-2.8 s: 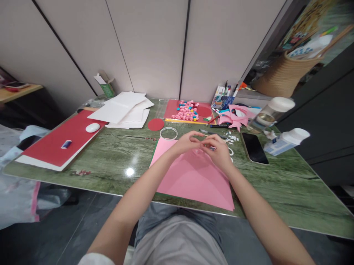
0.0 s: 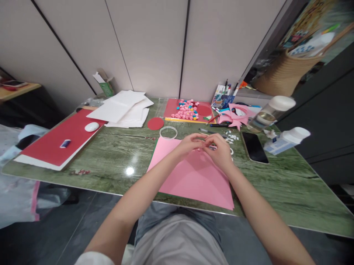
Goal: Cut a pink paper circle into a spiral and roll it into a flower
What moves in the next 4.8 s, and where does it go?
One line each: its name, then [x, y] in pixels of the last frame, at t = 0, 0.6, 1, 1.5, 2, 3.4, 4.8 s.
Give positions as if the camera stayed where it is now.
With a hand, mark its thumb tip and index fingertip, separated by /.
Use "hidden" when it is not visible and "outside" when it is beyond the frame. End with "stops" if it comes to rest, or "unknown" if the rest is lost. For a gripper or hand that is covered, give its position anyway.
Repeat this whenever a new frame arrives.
right hand: [203, 145]/[205, 146] [202, 146]/[199, 143] [202, 146]/[201, 145] [203, 146]/[206, 147] [201, 148]/[196, 146] [202, 147]/[198, 146] [203, 145]/[201, 142]

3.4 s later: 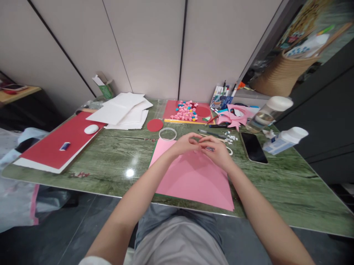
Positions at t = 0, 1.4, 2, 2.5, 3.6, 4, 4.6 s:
right hand: [201, 148]/[197, 147] [202, 145]/[200, 143] [201, 148]/[199, 144] [203, 145]/[202, 142] [203, 145]/[203, 143] [203, 146]/[206, 146] [202, 148]/[198, 144]

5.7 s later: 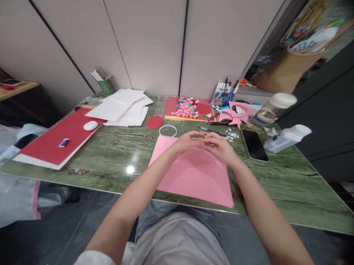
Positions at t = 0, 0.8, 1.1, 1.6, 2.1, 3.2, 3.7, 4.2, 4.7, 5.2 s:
right hand: [203, 146]/[199, 142] [204, 143]/[206, 142] [205, 144]/[202, 140] [204, 142]/[202, 140] [204, 142]/[205, 139] [204, 142]/[205, 141] [204, 144]/[199, 141] [205, 142]/[206, 140] stops

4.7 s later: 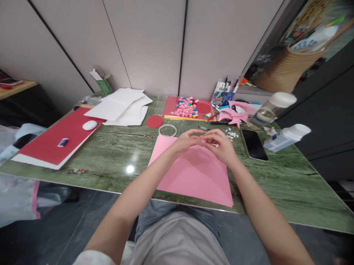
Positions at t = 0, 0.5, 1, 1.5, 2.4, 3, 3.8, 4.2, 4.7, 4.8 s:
left hand: [204, 143]/[205, 133] [206, 141]/[204, 133] [206, 140]/[204, 132] [205, 142]/[205, 132] [206, 146]/[207, 134] [209, 142]/[207, 133] [206, 151]/[207, 142] [209, 143]/[208, 135] [205, 148]/[206, 138] [205, 149]/[206, 139]
right hand: [204, 143]/[201, 139] [205, 141]/[204, 139] [205, 142]/[205, 139] [205, 142]/[201, 139] [204, 145]/[201, 141] [206, 141]/[206, 140] [203, 150]/[199, 148] [205, 143]/[206, 143] [204, 148]/[201, 145] [203, 149]/[200, 146]

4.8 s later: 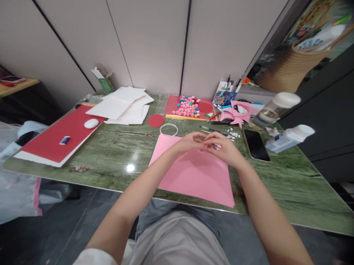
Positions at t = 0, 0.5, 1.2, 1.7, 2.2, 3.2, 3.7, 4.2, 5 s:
left hand: [207, 149]/[208, 139] [211, 143]/[209, 135] [207, 147]/[208, 137] [210, 141]/[208, 134] [207, 145]/[208, 136] [209, 141]/[206, 134] [208, 141]/[206, 134] [206, 138]/[203, 131] [207, 140]/[204, 132]
right hand: [205, 148]/[202, 146] [207, 142]/[208, 142] [207, 147]/[203, 144] [209, 142]/[208, 140] [207, 147]/[205, 143] [208, 144]/[205, 140] [208, 144]/[205, 140] [211, 139]/[209, 135] [207, 141]/[207, 141]

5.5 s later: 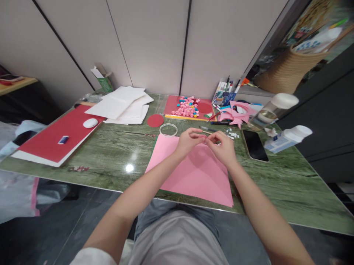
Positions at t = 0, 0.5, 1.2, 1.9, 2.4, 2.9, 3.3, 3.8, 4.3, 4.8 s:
pink paper spiral: [205, 139] [204, 138] [206, 140] [203, 140] [204, 147] [204, 144] [204, 148] [208, 143] [203, 151] [207, 143]
left hand: [206, 139]/[202, 132] [205, 138]/[201, 131] [207, 140]/[203, 131] [204, 140]/[204, 132] [203, 149]/[208, 140] [207, 143]/[208, 137] [207, 149]/[209, 140] [209, 142]/[207, 135] [205, 153]/[207, 143] [208, 144]/[207, 137]
right hand: [207, 140]/[208, 142] [209, 139]/[207, 139] [210, 140]/[209, 142] [207, 143]/[204, 137] [204, 151]/[201, 147] [206, 145]/[204, 143] [204, 150]/[201, 147] [208, 142]/[207, 141] [205, 152]/[201, 148] [207, 144]/[207, 142]

